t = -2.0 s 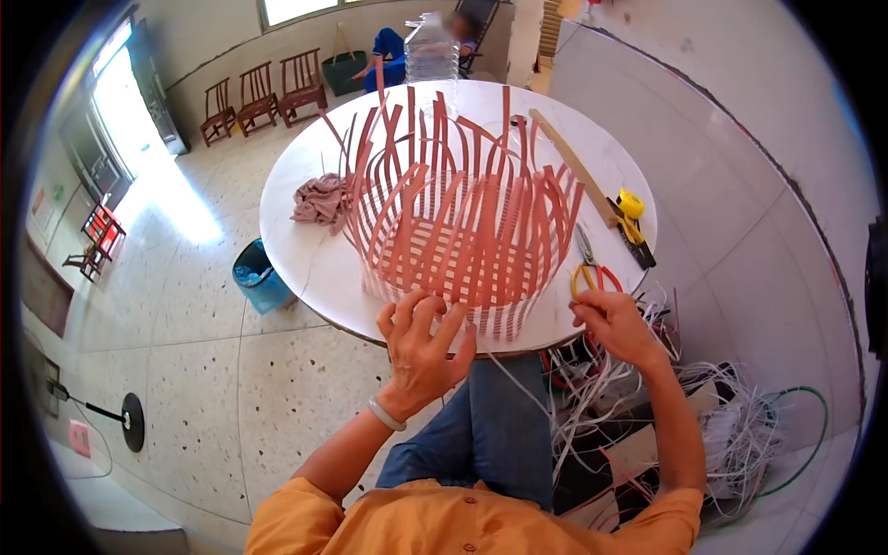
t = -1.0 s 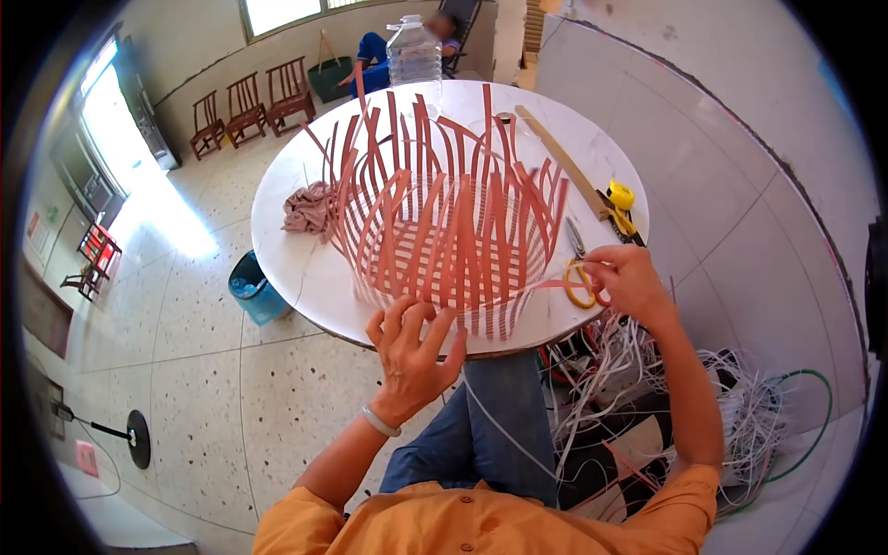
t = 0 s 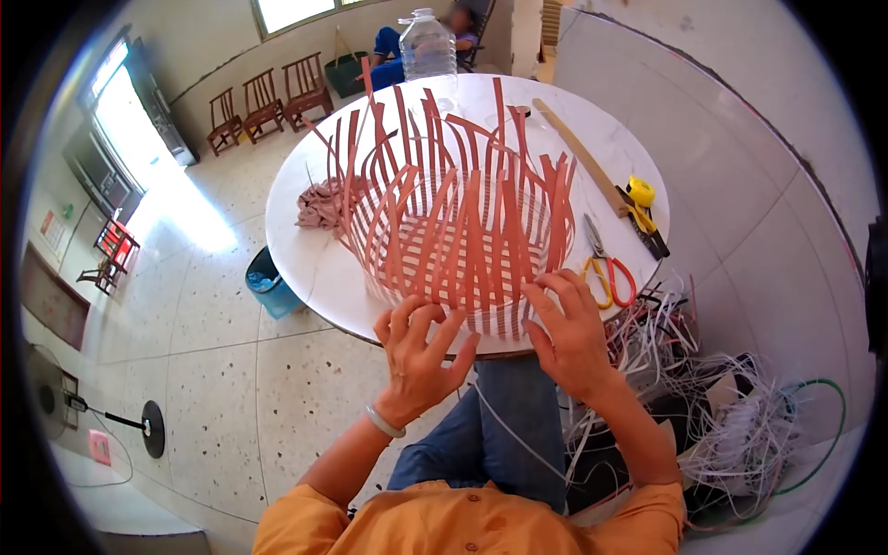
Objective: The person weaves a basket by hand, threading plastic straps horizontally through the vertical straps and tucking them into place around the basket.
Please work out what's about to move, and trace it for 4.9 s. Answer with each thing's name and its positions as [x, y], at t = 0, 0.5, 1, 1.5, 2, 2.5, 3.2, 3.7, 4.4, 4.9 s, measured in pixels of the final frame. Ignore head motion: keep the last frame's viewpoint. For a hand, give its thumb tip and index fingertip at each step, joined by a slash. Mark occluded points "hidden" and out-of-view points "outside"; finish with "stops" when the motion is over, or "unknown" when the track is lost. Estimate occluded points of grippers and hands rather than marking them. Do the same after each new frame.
pink and white woven basket: [459, 233] [454, 236] [446, 233] [433, 234] [431, 236] [431, 237] [445, 234] stops
long white plastic strap: [508, 300] [499, 308] [479, 325] [469, 312] [456, 310] [453, 311] [497, 310] [515, 332] [514, 303] [498, 306]
left hand: [468, 338]/[460, 312] [439, 336]/[434, 308] [433, 329]/[442, 300] [436, 333]/[441, 308] [437, 334]/[439, 309] [437, 334]/[439, 307] [435, 331]/[442, 303] [438, 335]/[464, 310] [471, 336]/[486, 307] [471, 338]/[486, 310]
right hand: [532, 324]/[527, 286] [525, 342]/[532, 310] [499, 348]/[500, 335] [498, 319]/[487, 294] [473, 300]/[465, 283] [471, 294]/[457, 276] [540, 304]/[548, 313] [553, 342]/[556, 346] [541, 320]/[536, 303] [519, 303]/[508, 280]

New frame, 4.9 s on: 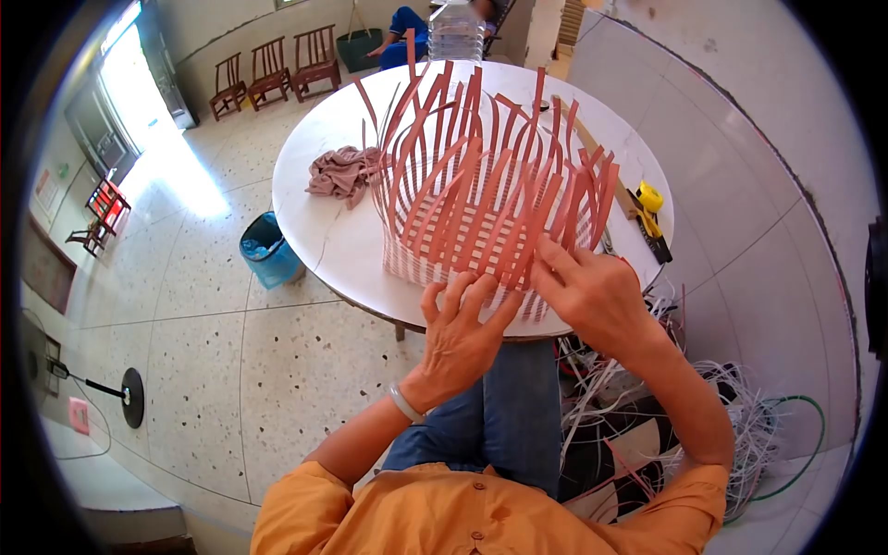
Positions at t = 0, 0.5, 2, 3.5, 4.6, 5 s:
long white plastic strap: [529, 289] [552, 278] [524, 285] [515, 323] [507, 307] [523, 301]
left hand: [494, 319]/[515, 292] [489, 315]/[514, 287] [456, 310]/[472, 285] [482, 321]/[485, 300] [488, 323]/[485, 304] [491, 321]/[486, 301]
right hand: [553, 287]/[545, 264] [588, 271]/[587, 264] [560, 283]/[558, 283] [534, 335]/[534, 322] [547, 304]/[541, 285] [574, 305]/[580, 298]

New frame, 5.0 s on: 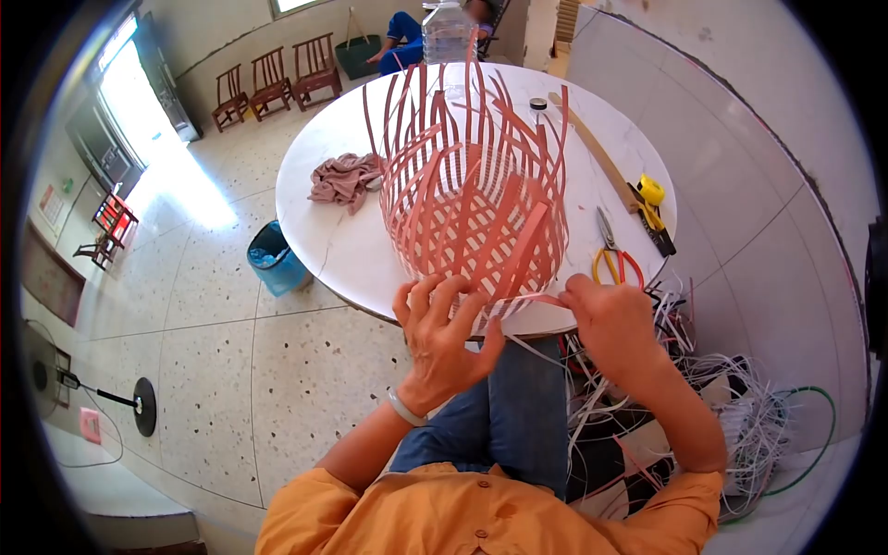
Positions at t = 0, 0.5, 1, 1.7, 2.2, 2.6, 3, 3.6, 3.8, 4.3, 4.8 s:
long white plastic strap: [519, 298] [539, 286] [526, 293] [536, 284] [534, 286] [517, 293] [515, 295] [507, 315] [517, 300] [493, 304] [522, 296]
left hand: [488, 319]/[481, 300] [487, 317]/[481, 296] [488, 318]/[480, 298] [489, 316]/[481, 295] [489, 316]/[480, 295] [487, 321]/[481, 296] [478, 315]/[479, 296] [465, 320]/[477, 297] [467, 321]/[479, 299] stops
right hand: [571, 301]/[577, 294] [586, 277]/[580, 276] [562, 307]/[562, 301] [610, 271]/[606, 268] [601, 273]/[601, 255] [556, 307]/[548, 278] [558, 310]/[548, 286] [526, 332]/[521, 332] [546, 310]/[544, 290] [524, 317]/[512, 290] [557, 310]/[557, 303]

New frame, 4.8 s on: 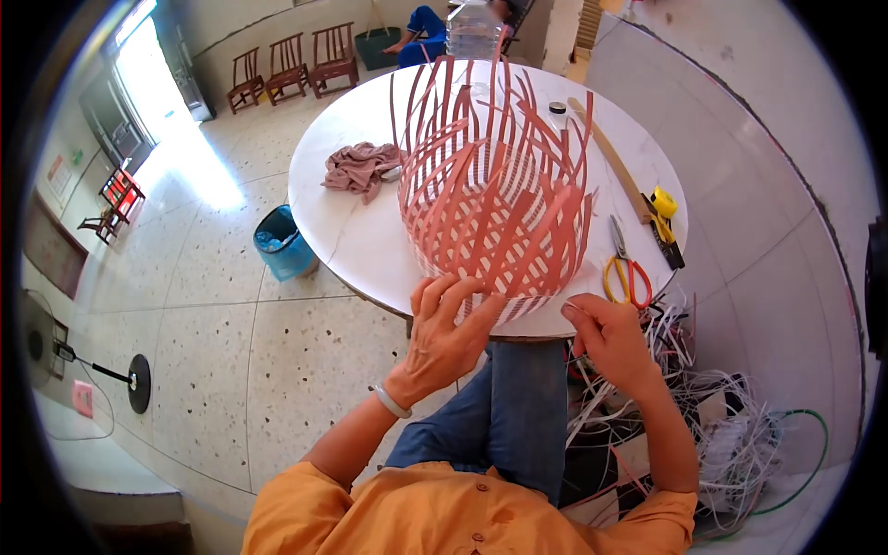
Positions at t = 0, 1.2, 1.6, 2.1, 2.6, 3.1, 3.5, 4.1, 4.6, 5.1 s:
pink and white woven basket: [493, 210] [491, 212] [495, 211] [499, 213] [495, 211] [474, 217] [478, 215] [473, 213] stops
long white plastic strap: [536, 298] [539, 294] [544, 296] [553, 296] [568, 284] [532, 299] [540, 309] [522, 316] [523, 298] [504, 298]
left hand: [483, 322]/[497, 298] [494, 334]/[513, 301] [495, 333]/[514, 299] [498, 332]/[519, 299] [492, 330]/[515, 295] [447, 324]/[454, 292] [482, 335]/[493, 303] [468, 325]/[493, 302] [476, 337]/[489, 299] unknown
right hand: [570, 315]/[570, 307] [582, 298]/[577, 282] [593, 304]/[588, 286] [616, 322]/[614, 301] [608, 295]/[605, 293] [590, 311]/[587, 304] [585, 316]/[583, 306] [545, 333]/[541, 320] [557, 304]/[552, 297] [527, 285]/[525, 264]

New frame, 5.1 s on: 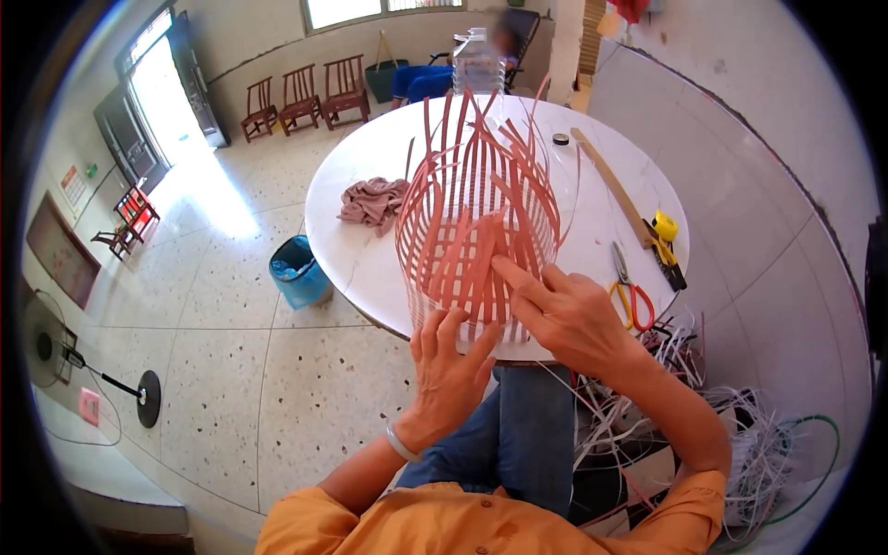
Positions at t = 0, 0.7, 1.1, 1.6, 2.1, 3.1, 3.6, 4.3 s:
long white plastic strap: [508, 322] [501, 331] [534, 307] [518, 307] [536, 300] [518, 314] [508, 330] [488, 324]
right hand: [528, 310]/[526, 291] [536, 346]/[539, 331] [562, 302]/[565, 305] [558, 295]/[541, 283] [569, 284]/[568, 281] [550, 321]/[542, 298] [530, 341]/[527, 332] [511, 320]/[505, 300]

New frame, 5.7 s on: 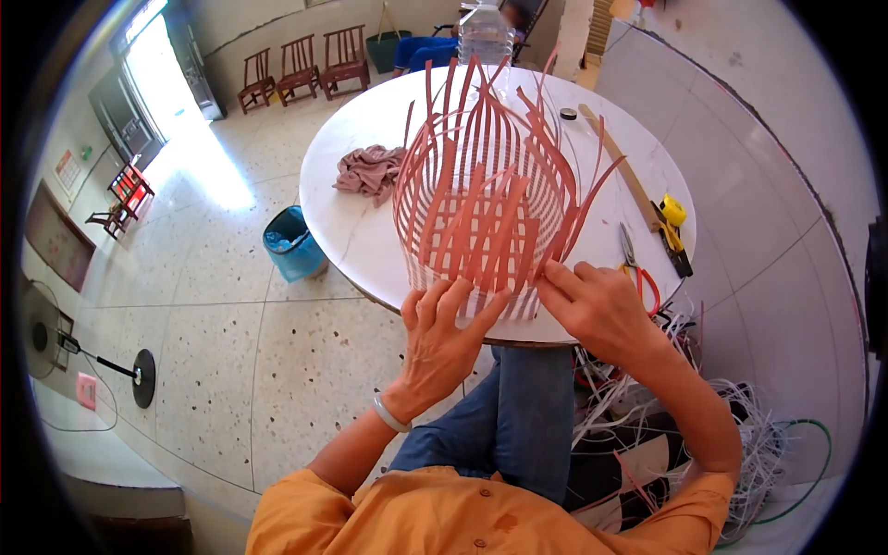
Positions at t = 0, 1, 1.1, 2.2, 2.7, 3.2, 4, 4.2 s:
pink and white woven basket: [483, 214] [490, 215] [490, 214] [473, 206] [540, 221] [542, 219] [538, 217] [538, 211]
long white plastic strap: [523, 289] [554, 280] [555, 279] [544, 232] [521, 318] [515, 304] [520, 297] [513, 281]
left hand: [478, 327]/[499, 294] [478, 313]/[512, 286] [477, 314]/[512, 288] [457, 283]/[396, 231] [476, 308]/[486, 275] [473, 296]/[487, 268] [478, 286]/[486, 271] [482, 286]/[487, 274]
right hand: [559, 303]/[548, 284] [596, 280]/[595, 286] [596, 276]/[595, 278] [541, 238]/[547, 208] [546, 316]/[559, 290] [532, 321]/[533, 312] [546, 326]/[543, 308] [538, 301]/[535, 274]

